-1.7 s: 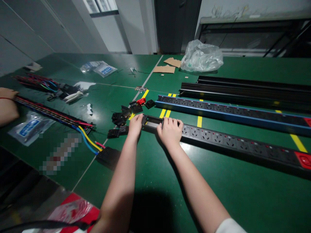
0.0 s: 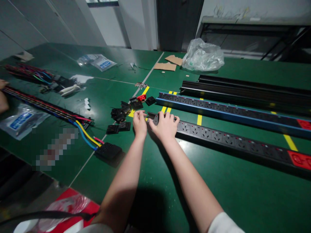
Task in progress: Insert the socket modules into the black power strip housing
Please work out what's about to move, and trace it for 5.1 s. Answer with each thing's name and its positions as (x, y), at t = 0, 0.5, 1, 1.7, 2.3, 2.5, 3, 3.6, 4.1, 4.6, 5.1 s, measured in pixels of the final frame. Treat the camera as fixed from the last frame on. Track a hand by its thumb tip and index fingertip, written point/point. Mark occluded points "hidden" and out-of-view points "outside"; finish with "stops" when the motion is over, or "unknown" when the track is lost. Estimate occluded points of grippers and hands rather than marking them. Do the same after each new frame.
black socket module: (156, 119) (161, 120) (166, 121) (172, 123) (176, 124) (176, 124) (180, 125) (184, 126) (189, 127) hidden hidden
black socket module: (124, 126) (124, 126) (124, 126) (131, 123) (136, 121) (135, 119) (132, 113) (138, 112) (141, 114) stops
row of joined black sockets: (232, 141) (238, 143) (241, 143) (250, 144) (254, 146) (255, 146) (260, 147) (262, 148) (263, 149) (270, 153) (260, 150)
left hand: (142, 112)/(145, 112) (144, 112)/(147, 113) (144, 112)/(147, 113) (136, 122)/(120, 117) (141, 122)/(131, 118) (138, 120)/(132, 117) (123, 108)/(128, 108) (136, 110)/(134, 106) (135, 110)/(140, 109) (135, 109)/(142, 110) (135, 109)/(143, 110)
right hand: (153, 119)/(160, 116) (160, 120)/(163, 116) (166, 121)/(167, 119) (171, 122)/(175, 121) (174, 124)/(178, 122) (175, 124)/(181, 122) (178, 125)/(183, 123) (183, 126)/(185, 124) (188, 127)/(188, 123) (192, 128)/(192, 125) (194, 128)/(191, 123)

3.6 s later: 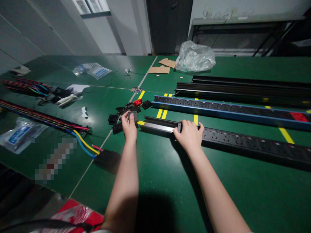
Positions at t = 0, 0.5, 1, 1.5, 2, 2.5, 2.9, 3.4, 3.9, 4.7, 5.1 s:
black socket module: (133, 117) (136, 119) (139, 121) (137, 120) (142, 122) (155, 125) (162, 126) (171, 128) (181, 130) hidden hidden
black socket module: hidden hidden hidden hidden hidden hidden hidden (127, 119) (132, 120) (134, 120) (130, 117)
row of joined black sockets: (253, 144) (254, 144) (260, 148) (250, 145) stops
left hand: (131, 115)/(129, 112) (130, 115)/(136, 113) (130, 115)/(138, 114) (131, 114)/(139, 114) (143, 118)/(145, 115) (154, 122)/(153, 124) (135, 115)/(136, 112) (134, 120)/(128, 114) (135, 118)/(132, 116) (138, 118)/(131, 115) (133, 116)/(129, 112)
right hand: (178, 127)/(181, 125) (183, 128)/(184, 124) (188, 128)/(188, 125) (190, 129)/(186, 124) (188, 128)/(187, 124) (188, 127)/(187, 123) (152, 138)/(151, 123) (159, 139)/(158, 127) (177, 139)/(179, 130) (176, 140)/(178, 130) (177, 138)/(181, 125)

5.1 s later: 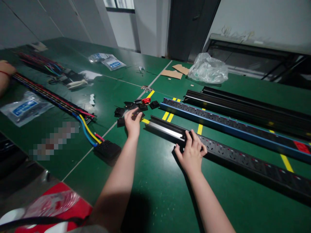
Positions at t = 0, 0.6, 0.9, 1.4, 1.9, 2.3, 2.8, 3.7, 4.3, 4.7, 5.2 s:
black socket module: (138, 114) (145, 118) (146, 118) (149, 120) (163, 126) (168, 131) (179, 134) hidden hidden hidden hidden
black socket module: (121, 122) (121, 122) (121, 122) (121, 122) (121, 122) hidden hidden (139, 117) (139, 115) (144, 118) (144, 118)
left hand: (141, 113)/(137, 109) (140, 111)/(146, 112) (140, 111)/(146, 112) (154, 120)/(152, 115) (153, 117)/(156, 120) (138, 117)/(129, 111) (141, 120)/(135, 113) (132, 112)/(137, 112) (143, 113)/(144, 113) (144, 114)/(141, 116) (145, 116)/(145, 113)
right hand: (180, 144)/(187, 132) (180, 144)/(186, 131) (181, 144)/(186, 131) (180, 144)/(186, 131) (179, 143)/(185, 129) (158, 140)/(157, 124) (174, 143)/(176, 132) stops

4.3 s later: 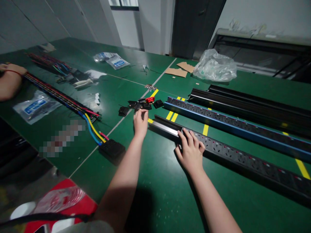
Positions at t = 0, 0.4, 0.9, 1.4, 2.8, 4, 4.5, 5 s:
black socket module: (143, 115) (148, 117) (147, 117) (150, 118) (155, 121) (173, 130) hidden hidden
left hand: (147, 113)/(148, 112) (148, 114)/(145, 115) (148, 115)/(149, 112) (148, 113)/(149, 112) (157, 118)/(153, 115) (151, 113)/(155, 119) (149, 112)/(148, 103) (150, 110)/(146, 104)
right hand: (179, 144)/(179, 132) (179, 145)/(179, 132) (179, 144)/(179, 132) (179, 145)/(179, 132) (179, 145)/(179, 132) (168, 140)/(170, 128) stops

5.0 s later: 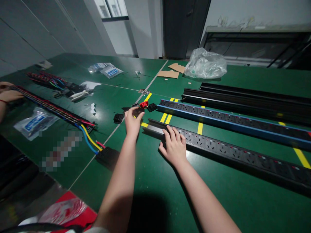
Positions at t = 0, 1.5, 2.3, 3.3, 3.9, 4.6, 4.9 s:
black socket module: (138, 112) (142, 120) (141, 121) (148, 124) (148, 125) (162, 130) (160, 127)
left hand: (144, 114)/(139, 109) (141, 121)/(142, 116) (137, 117)/(141, 116) (151, 122)/(151, 118) (151, 123)/(148, 121) (151, 120)/(156, 124) (142, 116)/(150, 121)
right hand: (162, 142)/(163, 130) (163, 142)/(164, 130) (164, 142)/(164, 130) (164, 142)/(163, 131) (163, 141)/(165, 129) (160, 139)/(160, 125) (158, 131)/(161, 125)

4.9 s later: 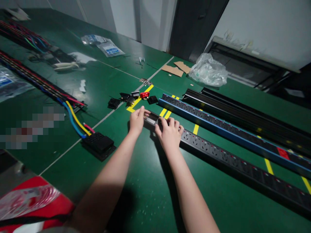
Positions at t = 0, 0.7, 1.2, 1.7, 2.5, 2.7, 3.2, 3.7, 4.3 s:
black socket module: (161, 122) (163, 123) (166, 125) (168, 127) (171, 129) stops
black socket module: (153, 100) (153, 100) (153, 100) (153, 100) (153, 100) (155, 100) (143, 109) (139, 106) (144, 108)
row of joined black sockets: (245, 167) (246, 169) (247, 169) (255, 172) stops
left hand: (144, 107)/(150, 114) (147, 109)/(152, 116) (148, 110)/(153, 117) (145, 106)/(143, 104) (154, 103)/(152, 92) (156, 105)/(155, 98) (142, 107)/(143, 107) (141, 104)/(139, 100) (149, 106)/(145, 100)
right hand: (158, 126)/(161, 120) (161, 123)/(164, 122) (164, 124)/(167, 123) (170, 126)/(170, 125) (171, 132)/(177, 123) stops

